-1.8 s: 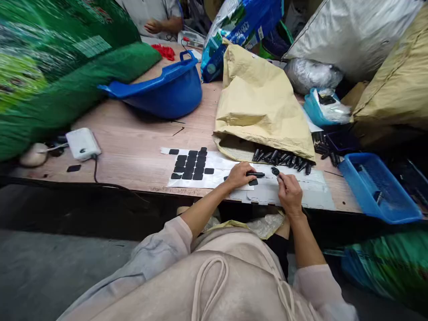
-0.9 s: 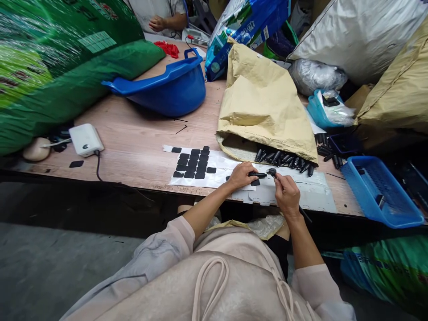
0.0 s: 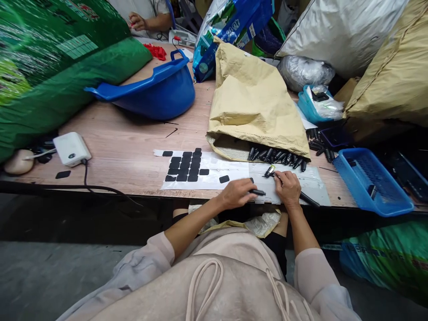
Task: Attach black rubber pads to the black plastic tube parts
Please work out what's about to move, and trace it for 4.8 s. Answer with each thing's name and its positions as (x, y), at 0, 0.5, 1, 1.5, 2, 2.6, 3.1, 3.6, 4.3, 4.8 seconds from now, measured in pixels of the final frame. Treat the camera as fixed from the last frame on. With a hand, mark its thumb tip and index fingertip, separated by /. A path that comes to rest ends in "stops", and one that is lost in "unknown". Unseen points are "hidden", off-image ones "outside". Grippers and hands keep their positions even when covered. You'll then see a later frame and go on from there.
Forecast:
small hammer with black handle: (274, 175) (273, 174) (273, 174) (273, 175) (271, 173) (260, 173) (271, 172) (269, 175) stops
black plastic tube: hidden hidden (248, 151) (253, 168) (250, 174) (249, 174) (249, 174) (249, 176) hidden hidden
left hand: (256, 195)/(257, 193) (233, 220)/(232, 219) (251, 154)/(249, 154) (253, 171)/(252, 168) (250, 177)/(250, 174) (250, 177)/(252, 174) (251, 177)/(251, 174) (250, 178)/(250, 175) (236, 214)/(237, 210) (247, 166)/(247, 163)
right hand: (276, 177)/(274, 172) (276, 176)/(274, 172) (276, 177)/(273, 172) (276, 177)/(273, 172) (274, 176)/(271, 170) (262, 175)/(258, 170) (272, 174)/(268, 169) (272, 176)/(270, 172) stops

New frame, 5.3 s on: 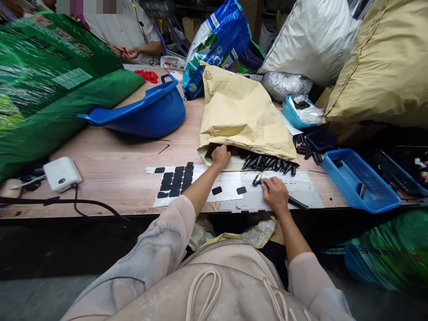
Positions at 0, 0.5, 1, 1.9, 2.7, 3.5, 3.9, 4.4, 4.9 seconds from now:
small hammer with black handle: (261, 181) (262, 181) (262, 180) (253, 182) (265, 180) stops
black plastic tube: hidden hidden hidden hidden hidden hidden hidden (246, 170) (245, 181)
right hand: (264, 184)/(262, 180) (264, 184)/(262, 180) (265, 182)/(262, 177) (256, 183)/(252, 178) (268, 183)/(265, 179) stops

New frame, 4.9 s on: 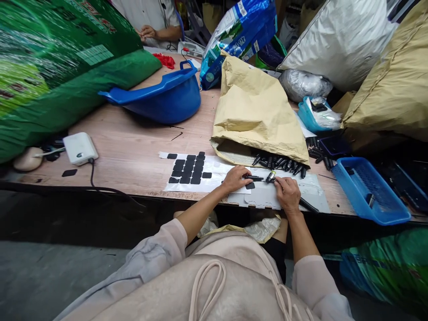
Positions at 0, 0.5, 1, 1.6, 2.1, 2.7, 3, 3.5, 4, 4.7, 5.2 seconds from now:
small hammer with black handle: (274, 179) (261, 178) (262, 180) (278, 179) (278, 180) (278, 180) (278, 180) (277, 180) (278, 181) (266, 177) (273, 178)
black plastic tube: (253, 177) (251, 176) (250, 177) (254, 178) (258, 219) hidden hidden hidden hidden hidden hidden
black plastic tube: hidden hidden hidden hidden hidden hidden (256, 160) (253, 170) (251, 177) stops
left hand: (251, 180)/(251, 177) (251, 179)/(252, 177) (251, 179)/(251, 177) (251, 180)/(250, 177) (252, 220)/(253, 217) (248, 216)/(250, 214) (257, 165)/(254, 162) (252, 173)/(251, 171) (251, 180)/(251, 177) stops
right hand: (277, 181)/(274, 177) (262, 182)/(258, 174) (265, 181)/(262, 175) (280, 182)/(278, 178) (280, 183)/(278, 178) (279, 183)/(278, 178) (279, 183)/(277, 178) (279, 183)/(278, 178) (280, 182)/(278, 177) (265, 180)/(262, 174) (276, 181)/(273, 175)

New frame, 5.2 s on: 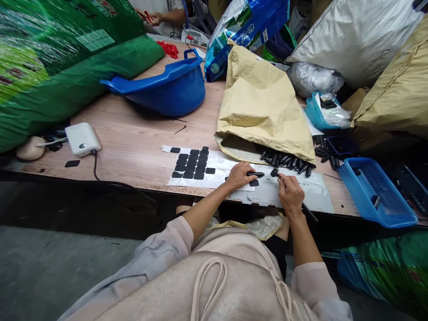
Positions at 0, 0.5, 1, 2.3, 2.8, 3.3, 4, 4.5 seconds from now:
small hammer with black handle: (278, 177) (279, 178) (279, 178) (278, 178) (278, 177) (280, 177) (268, 177) (277, 178)
black plastic tube: (255, 174) (256, 173) (258, 218) hidden hidden hidden hidden hidden
left hand: (255, 176)/(256, 174) (256, 173)/(255, 174) (253, 214)/(256, 214) (263, 154)/(261, 154) (253, 178)/(253, 176) stops
right hand: (281, 179)/(278, 173) (281, 180)/(279, 176) (281, 181)/(279, 176) (281, 181)/(278, 176) (281, 181)/(279, 176) (281, 178)/(279, 173) (269, 180)/(265, 174) (279, 180)/(275, 174)

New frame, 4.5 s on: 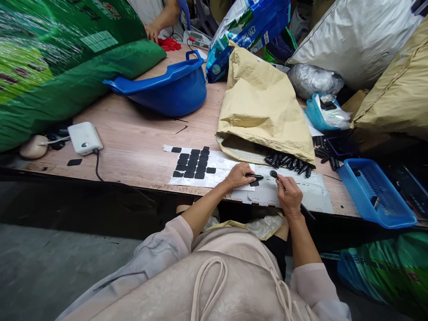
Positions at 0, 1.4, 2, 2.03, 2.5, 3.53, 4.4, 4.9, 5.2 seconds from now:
small hammer with black handle: (277, 178) (277, 177) (277, 178) (276, 178) (277, 178) (260, 177) (279, 178) stops
black plastic tube: hidden hidden (269, 160) (269, 160) (256, 171) (249, 173) (255, 176) (260, 205) hidden
right hand: (279, 180)/(275, 174) (279, 180)/(277, 175) (279, 180)/(277, 176) (279, 180)/(277, 176) (279, 180)/(278, 175) (264, 180)/(259, 174) (283, 181)/(280, 177) stops

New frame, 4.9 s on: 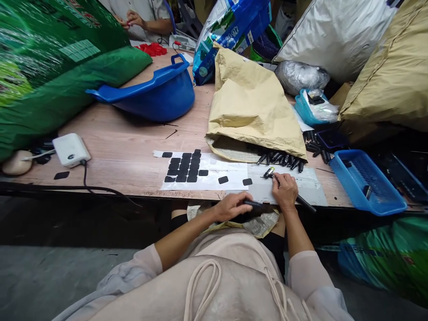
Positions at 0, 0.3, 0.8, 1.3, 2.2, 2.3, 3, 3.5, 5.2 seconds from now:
small hammer with black handle: (273, 176) (272, 175) (272, 176) (272, 175) (259, 173) (259, 172) (258, 174) (270, 175) (270, 176)
black plastic tube: hidden hidden hidden (261, 158) (246, 175) (247, 175) (246, 174) (246, 175) hidden
left hand: (250, 207)/(250, 204) (231, 213)/(232, 209) (254, 193)/(253, 193) (261, 162)/(259, 160) (247, 178)/(248, 175) stops
right hand: (275, 179)/(273, 174) (274, 179)/(273, 174) (274, 179)/(273, 174) (274, 179)/(273, 174) (261, 177)/(258, 170) (260, 176)/(256, 169) (261, 176)/(257, 171) (274, 178)/(270, 173) (273, 179)/(271, 174)

